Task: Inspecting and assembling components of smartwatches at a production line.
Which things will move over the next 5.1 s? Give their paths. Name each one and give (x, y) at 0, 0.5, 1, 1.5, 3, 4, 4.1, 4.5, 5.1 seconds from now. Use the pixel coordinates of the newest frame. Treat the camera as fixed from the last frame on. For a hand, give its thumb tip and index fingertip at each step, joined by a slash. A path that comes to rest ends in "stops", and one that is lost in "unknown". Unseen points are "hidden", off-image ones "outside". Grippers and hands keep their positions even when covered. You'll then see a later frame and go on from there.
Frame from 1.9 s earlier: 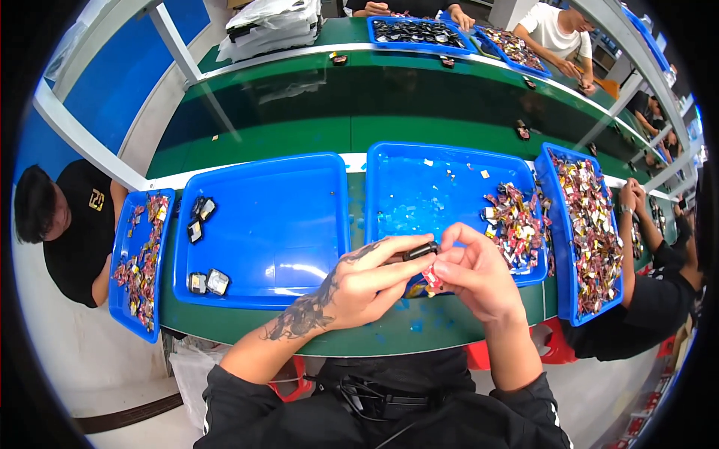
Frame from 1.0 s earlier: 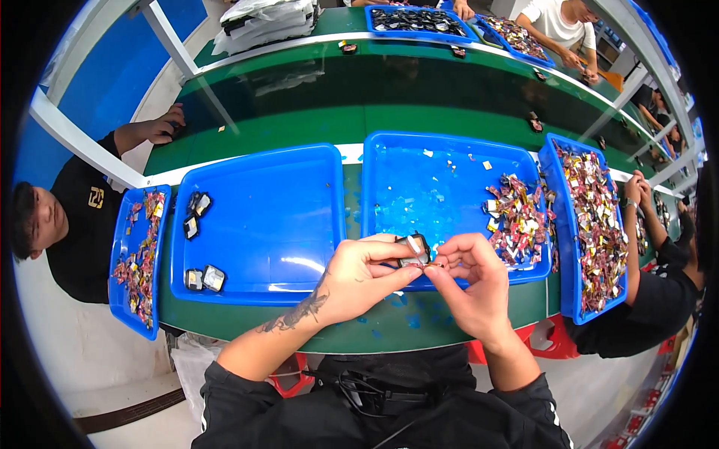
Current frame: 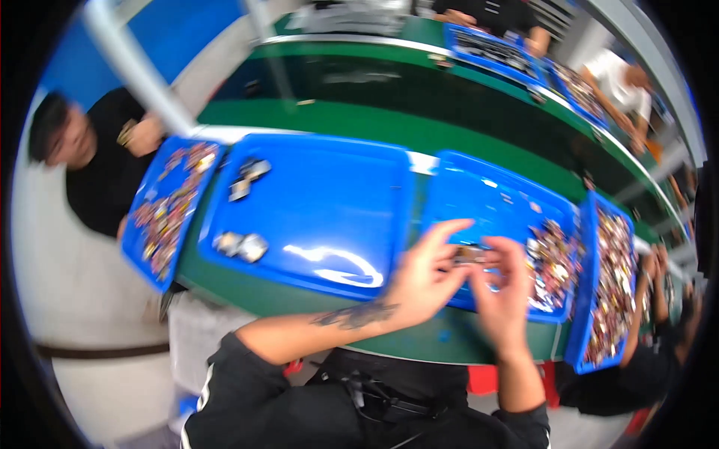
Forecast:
black smartwatch case with circuit board: (469, 255) (477, 138) (539, 154) stops
black smartwatch case: (229, 244) (324, 236) (420, 227) (424, 227) (461, 245) (440, 242) (436, 236) (436, 232) (466, 241)
red circuit board with battery: hidden hidden hidden (553, 234) hidden (467, 279) (468, 272) (473, 272) hidden
left hand: (469, 274)/(466, 219) (253, 253)/(243, 240) (447, 242)/(445, 225) (447, 235)/(454, 204) (473, 291)/(462, 283) (464, 283)/(461, 276) (464, 281)/(460, 271) (445, 233)/(452, 208) (458, 258)/(473, 230)
right hand: (474, 266)/(488, 239) (475, 145)/(491, 133) (460, 232)/(460, 225) (555, 247)/(554, 240) (480, 281)/(485, 280) (483, 251)/(482, 245) (482, 262)/(482, 245) (482, 268)/(477, 255) (469, 256)/(474, 250)

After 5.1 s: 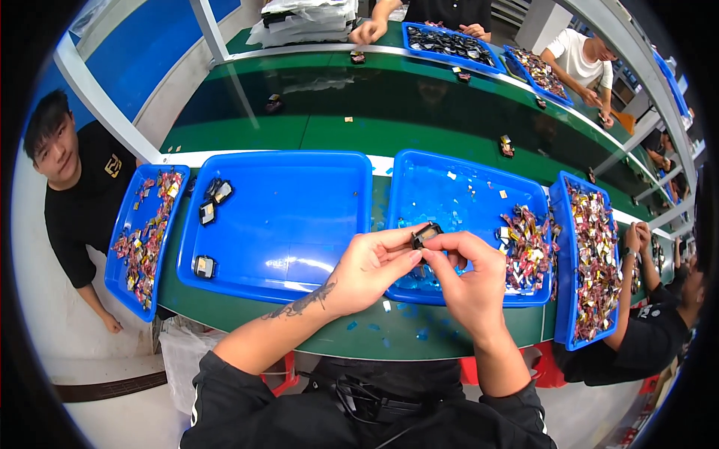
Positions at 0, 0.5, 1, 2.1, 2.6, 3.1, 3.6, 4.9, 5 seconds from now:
black smartwatch case: (426, 236) (428, 238) (415, 229) (406, 241) (414, 252) (417, 248) (406, 240) (476, 134) (476, 134)
black smartwatch case: (204, 266) (204, 266) (204, 266) (204, 266) (204, 266) (204, 266) (204, 266) (395, 227) (381, 219)
red circuit board with battery: hidden hidden (422, 263) (420, 268) (429, 263) (421, 251) (407, 240) (474, 131) (474, 131)
left hand: (417, 255)/(430, 224) (420, 259)/(434, 230) (413, 237)/(425, 206) (415, 261)/(429, 244) (424, 266)/(432, 260) (423, 268)/(431, 227) (415, 251)/(404, 199) (394, 224)/(394, 211) (384, 217)/(383, 204)
right hand: (428, 251)/(432, 245) (428, 253)/(433, 249) (436, 276)/(448, 261) (443, 262)/(445, 256) (443, 267)/(453, 257) (434, 260)/(453, 240) (425, 249)/(432, 218) (527, 232)/(524, 224) (536, 225)/(533, 216)

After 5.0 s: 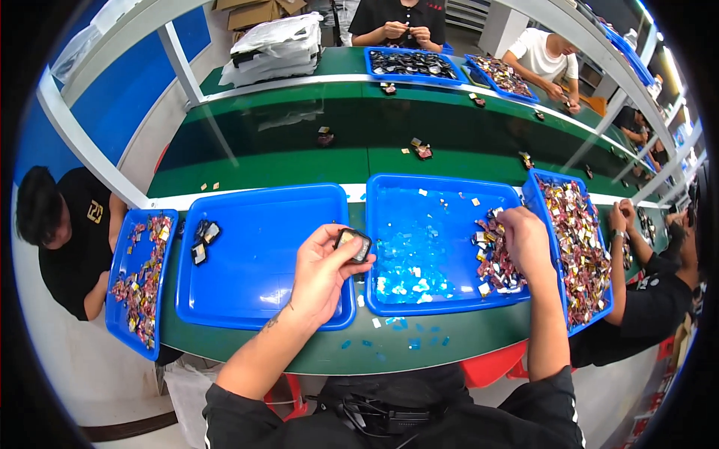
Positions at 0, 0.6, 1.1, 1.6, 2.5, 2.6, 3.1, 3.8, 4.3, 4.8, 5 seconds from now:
black smartwatch case: (353, 245) (375, 262) (364, 263) (373, 263) (372, 257) (373, 258) (377, 258) (374, 250) (382, 266) (384, 265) (376, 272)
red circuit board with battery: (497, 216) (389, 278) (326, 291) (385, 278) (369, 279) (369, 280) (379, 277) (392, 273) (399, 284) (394, 280) (385, 283)
left hand: (357, 242)/(355, 230) (403, 294)/(402, 281) (406, 281)/(402, 275) (396, 280)/(405, 283) (386, 280)/(391, 241) (386, 280)/(392, 240) (387, 282)/(394, 243) (377, 267)/(382, 228) (393, 288)/(404, 272) (398, 287)/(409, 269) (396, 290)/(405, 254)
right hand: (508, 224)/(504, 216) (411, 274)/(404, 246) (417, 266)/(419, 263) (407, 281)/(402, 264) (398, 271)/(399, 263) (398, 271)/(398, 263) (394, 273)/(397, 266) (414, 299)/(421, 274) (426, 279)/(430, 262) (412, 284)/(425, 252) (412, 281)/(424, 256)

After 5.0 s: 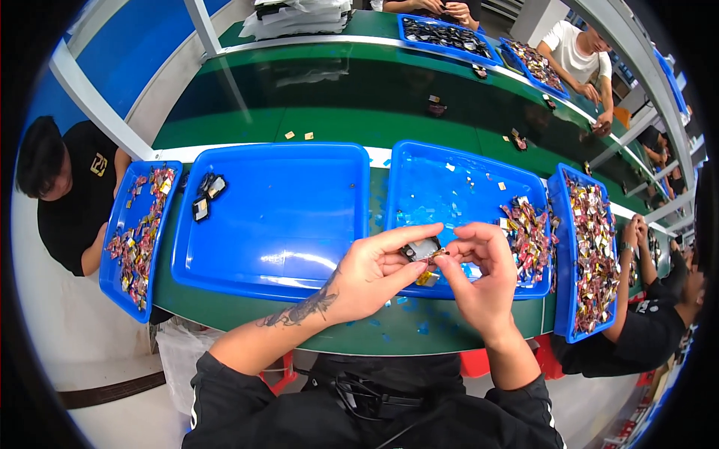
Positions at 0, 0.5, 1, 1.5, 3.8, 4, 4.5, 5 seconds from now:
black smartwatch case: (422, 248) (387, 240) (480, 124) (543, 145) stops
black smartwatch case: (200, 209) (200, 209) (199, 206) (199, 204) (440, 231) (421, 233) (415, 234) (418, 239)
red circuit board with battery: (431, 263) (389, 254) (476, 126) (543, 145) stops
red circuit board with battery: hidden hidden hidden hidden (463, 247) (440, 251) stops
left hand: (421, 268)/(436, 229) (414, 259)/(410, 220) (205, 217)/(201, 214) (202, 203)/(200, 188) (443, 265)/(446, 252) (436, 264)/(433, 251) (433, 265)/(431, 254) (432, 270)/(430, 259)
right hand: (439, 260)/(456, 235) (424, 251)/(434, 219) (468, 125)/(474, 116) (526, 144)/(526, 141) (465, 247)/(466, 240) (446, 248)/(448, 240) (447, 249)/(451, 245) (441, 253)/(447, 250)

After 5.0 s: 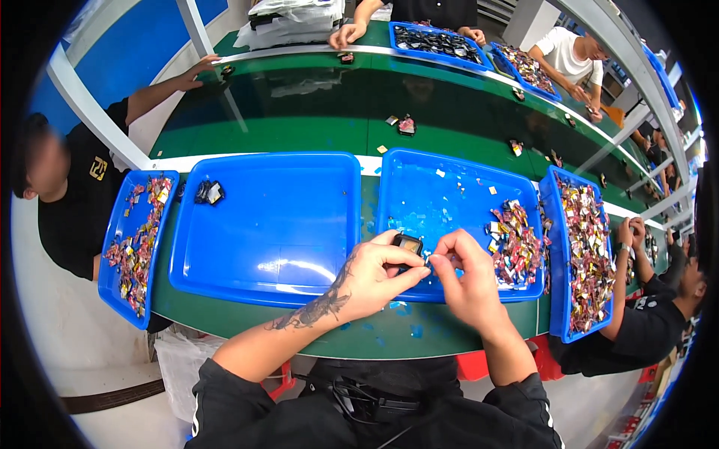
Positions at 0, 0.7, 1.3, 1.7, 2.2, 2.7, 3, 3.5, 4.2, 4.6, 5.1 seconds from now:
black smartwatch case: (408, 246) (407, 238) (421, 243) (427, 243) (434, 253) (433, 235) (428, 250) (425, 256) (402, 164) (400, 130) (407, 130)
black smartwatch case: (213, 193) (213, 193) (213, 193) (213, 193) (213, 193) (213, 193) (213, 193) (213, 193) (213, 193) (236, 205) (269, 223)
red circuit board with battery: (427, 259) (435, 267) (424, 269) (427, 273) (426, 278) (440, 266) (438, 281) (439, 263) (397, 163) (395, 127) (404, 128)
left hand: (423, 275)/(421, 265) (411, 252)/(420, 230) (416, 261)/(427, 230) (419, 265)/(429, 232) (418, 264)/(433, 234) (412, 261)/(437, 239) (417, 274)/(434, 252) (423, 280)/(433, 264) (313, 207)/(323, 184) (235, 220)/(234, 199) (277, 219)/(266, 211)
right hand: (431, 259)/(438, 256) (445, 263)/(441, 249) (432, 255)/(433, 246) (432, 257)/(433, 251) (434, 258)/(460, 263) (438, 273)/(447, 257) (441, 278)/(443, 267) (436, 269)/(446, 253) (418, 162)/(421, 136) (390, 131)/(402, 116) (493, 206)/(497, 199)

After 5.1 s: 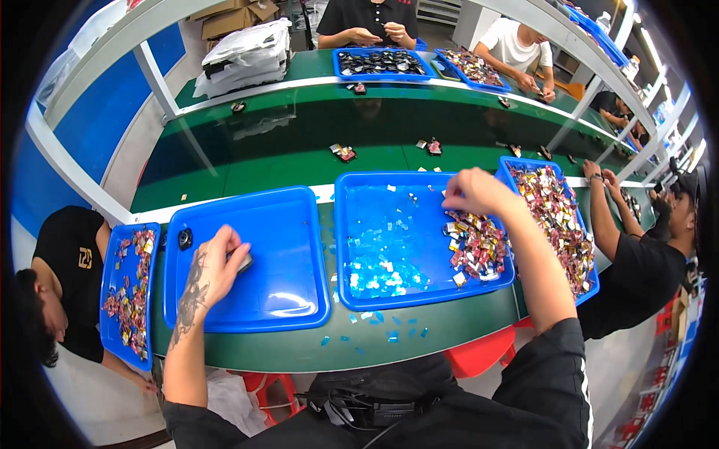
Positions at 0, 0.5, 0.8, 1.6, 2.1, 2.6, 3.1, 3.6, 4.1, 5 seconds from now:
black smartwatch case: (243, 262) (340, 244) (349, 252) (365, 268) (346, 262) (358, 266) (363, 268) (360, 269) (368, 261) (382, 268)
red circuit board with battery: hidden (473, 225) (423, 271) hidden hidden (367, 287) (368, 291) (381, 297) (397, 285) (387, 296)
left hand: (251, 257)/(240, 252) (368, 248)/(371, 215) (387, 282)/(388, 254) (402, 281)/(400, 286) (385, 280)/(386, 269) (388, 287)/(387, 277) (389, 290)/(389, 281) (388, 286)/(391, 287) (370, 275)/(371, 241) (377, 288)/(388, 254)
right hand: (450, 208)/(454, 201) (469, 228)/(475, 219) (426, 252)/(425, 257) (417, 269)/(421, 265) (399, 273)/(400, 275) (400, 273)/(405, 264) (398, 280)/(403, 274) (404, 279)/(394, 256) (398, 278)/(392, 265) (390, 278)/(403, 274)

